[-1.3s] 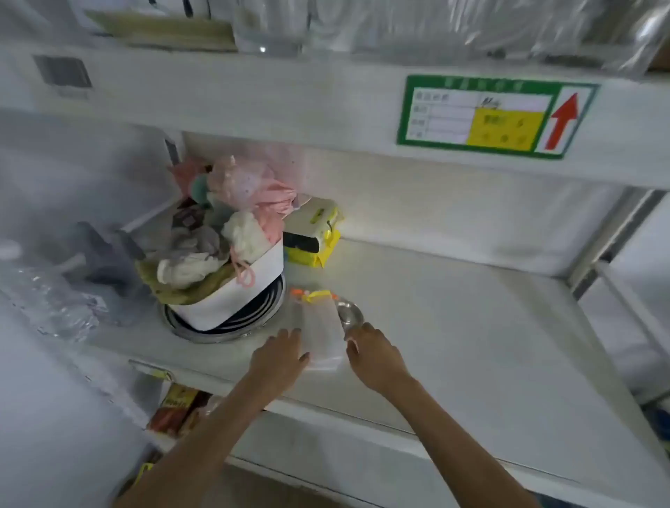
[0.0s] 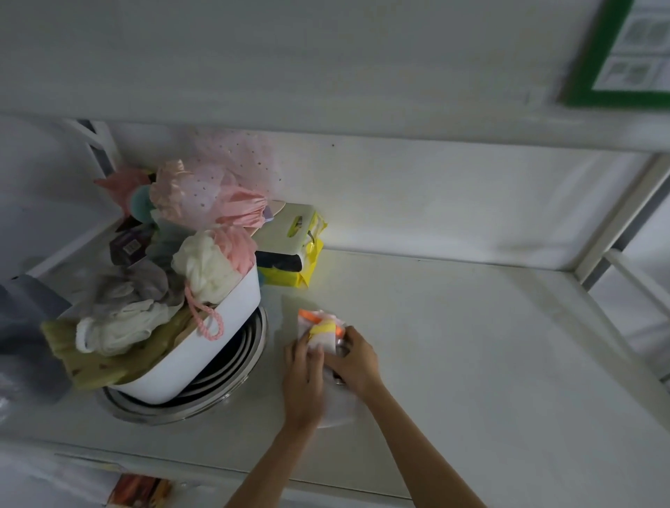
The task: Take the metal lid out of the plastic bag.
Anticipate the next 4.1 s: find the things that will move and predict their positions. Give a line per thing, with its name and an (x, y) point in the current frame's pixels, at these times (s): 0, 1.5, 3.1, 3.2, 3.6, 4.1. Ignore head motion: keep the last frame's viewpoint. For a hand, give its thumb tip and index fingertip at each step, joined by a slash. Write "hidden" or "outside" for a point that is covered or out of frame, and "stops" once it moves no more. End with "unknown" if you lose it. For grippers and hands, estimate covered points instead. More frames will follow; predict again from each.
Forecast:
small round metal lid: (341, 349) (460, 429) (389, 329) (393, 331) (402, 331) (402, 331)
translucent bag with yellow trim: (327, 361) (394, 421) hidden (384, 414) (395, 427) (387, 445)
translucent bag with orange trim: (318, 351) (416, 401) hidden (374, 395) (391, 407) (384, 425)
left hand: (319, 347)/(317, 333) (387, 402)/(404, 397) unknown
right hand: (313, 352)/(331, 345) (434, 430)/(440, 401) (403, 326)/(409, 314) (404, 328)/(403, 318) (401, 356)/(398, 353) (431, 368)/(420, 362)

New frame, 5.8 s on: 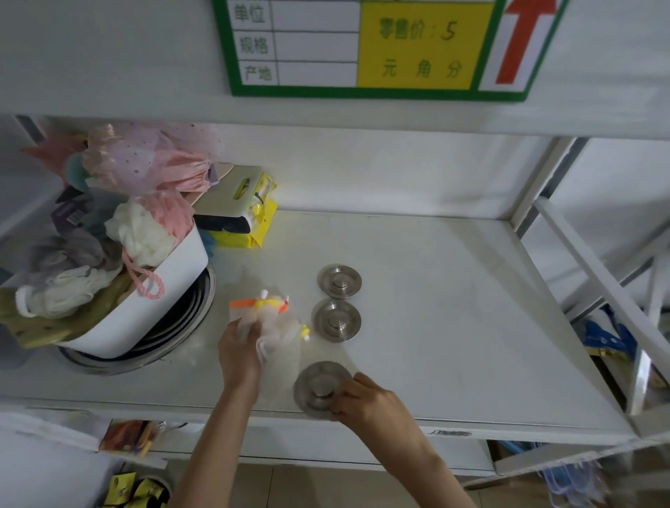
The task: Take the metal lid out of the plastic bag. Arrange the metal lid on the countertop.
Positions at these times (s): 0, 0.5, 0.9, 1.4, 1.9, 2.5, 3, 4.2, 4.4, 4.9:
large round metal lid: (322, 389) (336, 362) (342, 365) stops
translucent bag with yellow trim: (274, 340) (278, 332) (303, 343) (351, 332) (387, 305) (398, 294) (405, 294) stops
translucent bag with orange trim: (262, 337) (266, 327) (292, 338) (331, 365) (364, 377) (369, 370) (391, 361) (467, 299) stops
translucent bag with pink trim: hidden hidden hidden (311, 420) (357, 431) (366, 423) (404, 417) (473, 377) (478, 397) (495, 389)
translucent bag with yellow trim: hidden hidden hidden hidden hidden hidden hidden (441, 404) (457, 415) (460, 380)
left hand: (260, 327)/(260, 324) (266, 314)/(264, 309) (294, 326)/(291, 318) (323, 346)/(325, 354) (350, 343)/(350, 355) (355, 340)/(351, 351) (385, 333)/(378, 341) (424, 339)/(428, 345) (445, 350)/(440, 358) (420, 338)/(442, 330)
right hand: (334, 440)/(336, 429) (352, 425)/(347, 409) (312, 321)/(315, 294) (366, 287)/(368, 296) (398, 264)/(407, 265) (378, 260)/(380, 242) (391, 342)/(389, 333) (441, 321)/(437, 322) (444, 367)/(435, 356) (487, 356)/(472, 344)

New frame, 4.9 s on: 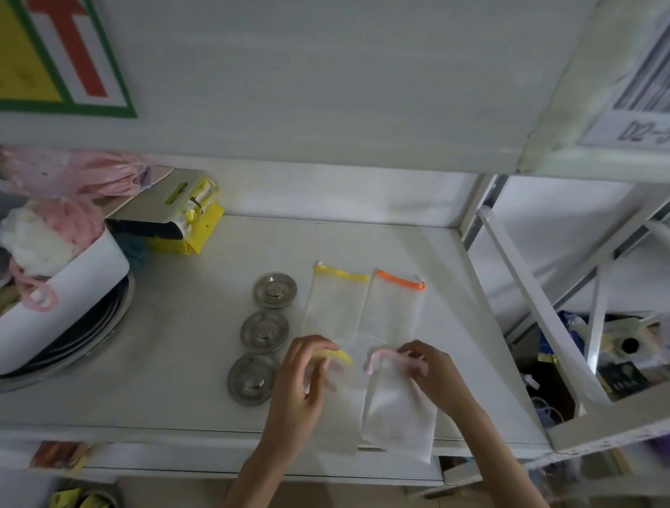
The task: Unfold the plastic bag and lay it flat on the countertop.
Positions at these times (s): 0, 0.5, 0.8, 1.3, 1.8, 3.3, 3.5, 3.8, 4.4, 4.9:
small round metal lid: (274, 290) (274, 290) (274, 290) (274, 290) (274, 290) (274, 290) (273, 289) (269, 273) (264, 271) (264, 271)
medium round metal lid: (264, 331) (264, 331) (264, 331) (264, 331) (264, 331) (264, 327) (256, 325) (255, 318) stops
large round metal lid: (253, 379) (253, 379) (253, 379) (253, 379) (253, 379) (253, 379) (253, 379) (253, 379) (253, 378) (244, 367)
translucent bag with yellow trim: (335, 305) (335, 305) (335, 305) (335, 296) (328, 292) stops
translucent bag with orange trim: (393, 310) (393, 310) (393, 310) (393, 305) (381, 295) stops
translucent bag with pink trim: (400, 405) (395, 396) (390, 395) (382, 375) stops
translucent bag with yellow trim: (335, 401) (333, 404) (329, 400) (314, 373) stops
left hand: (324, 353)/(340, 345) (321, 385)/(324, 353) (334, 422)/(341, 392) (329, 321)/(336, 300) (324, 330)/(331, 305) (282, 333)/(284, 321) (271, 340)/(276, 325) (268, 339)/(272, 318) (239, 395)/(256, 367) (244, 335)/(263, 308)
right hand: (413, 368)/(399, 356) (386, 388)/(382, 361) (377, 391)/(372, 360) (381, 321)/(385, 306) (382, 331)/(382, 313) (315, 316)/(311, 298) (274, 306)/(272, 288) (265, 292)/(267, 274) (261, 419)/(253, 381) (210, 457)/(228, 413)

